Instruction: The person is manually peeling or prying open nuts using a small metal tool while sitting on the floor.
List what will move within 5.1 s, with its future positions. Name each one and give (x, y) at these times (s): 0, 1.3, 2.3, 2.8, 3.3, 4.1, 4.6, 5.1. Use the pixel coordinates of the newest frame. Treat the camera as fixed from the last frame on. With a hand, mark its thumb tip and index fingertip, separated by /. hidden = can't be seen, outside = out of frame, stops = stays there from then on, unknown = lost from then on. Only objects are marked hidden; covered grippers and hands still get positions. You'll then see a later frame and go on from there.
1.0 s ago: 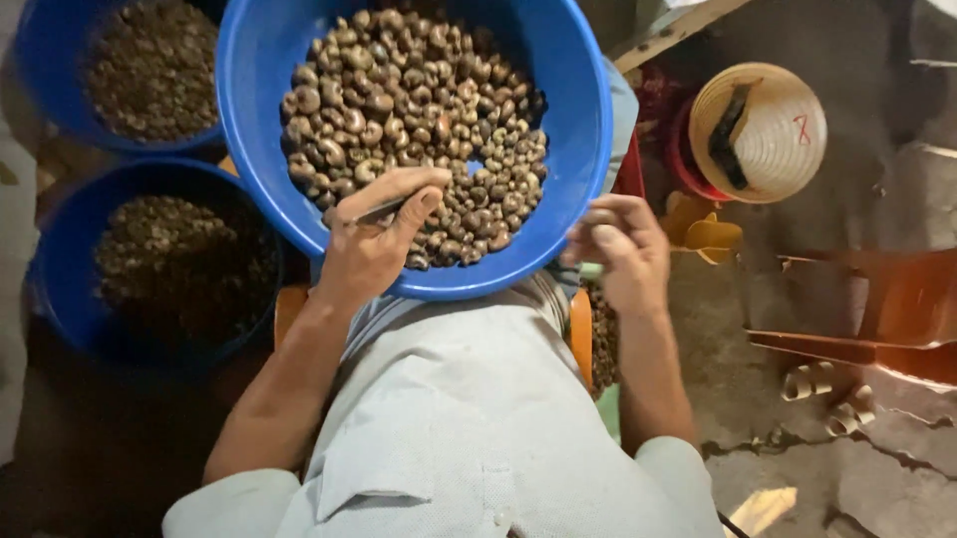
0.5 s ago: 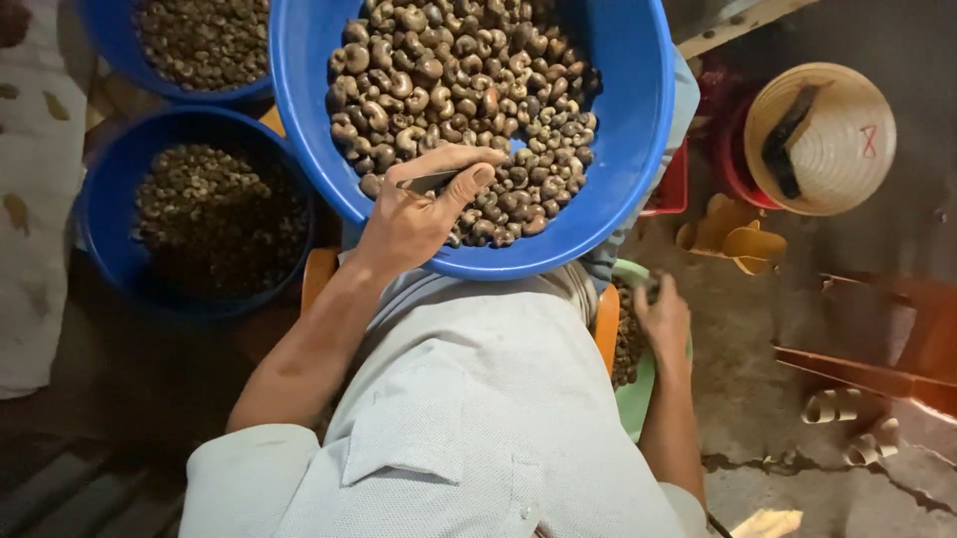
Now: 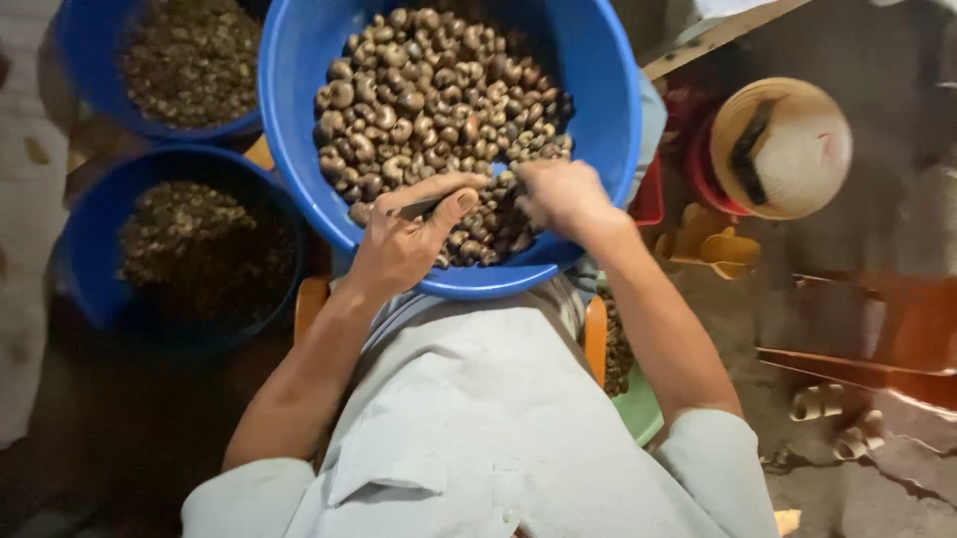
small metal prying tool: (420, 206) (417, 214) (422, 221) (416, 216) (421, 220) (424, 229) (421, 218) (418, 209)
left hand: (471, 194)/(485, 179) (470, 204)/(487, 181) (471, 206)/(491, 189) (467, 201)/(483, 178) (474, 207)/(489, 183) (479, 216)/(493, 195) (469, 203)/(488, 184) (466, 197)/(485, 181)
right hand: (521, 200)/(532, 184) (486, 218)/(494, 173) (490, 220)/(495, 178) (489, 219)/(493, 178) (492, 218)/(493, 175) (508, 212)/(505, 178) (654, 236)/(651, 229) (656, 239)/(673, 226)

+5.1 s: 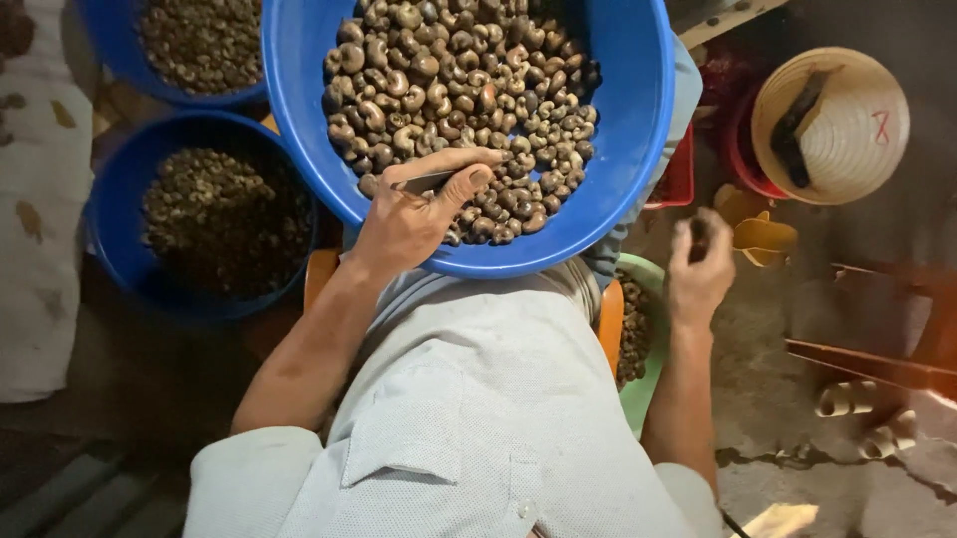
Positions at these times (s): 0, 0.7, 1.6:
right hand: (677, 226)/(697, 213) (515, 187)/(522, 159) (524, 189)/(521, 151)

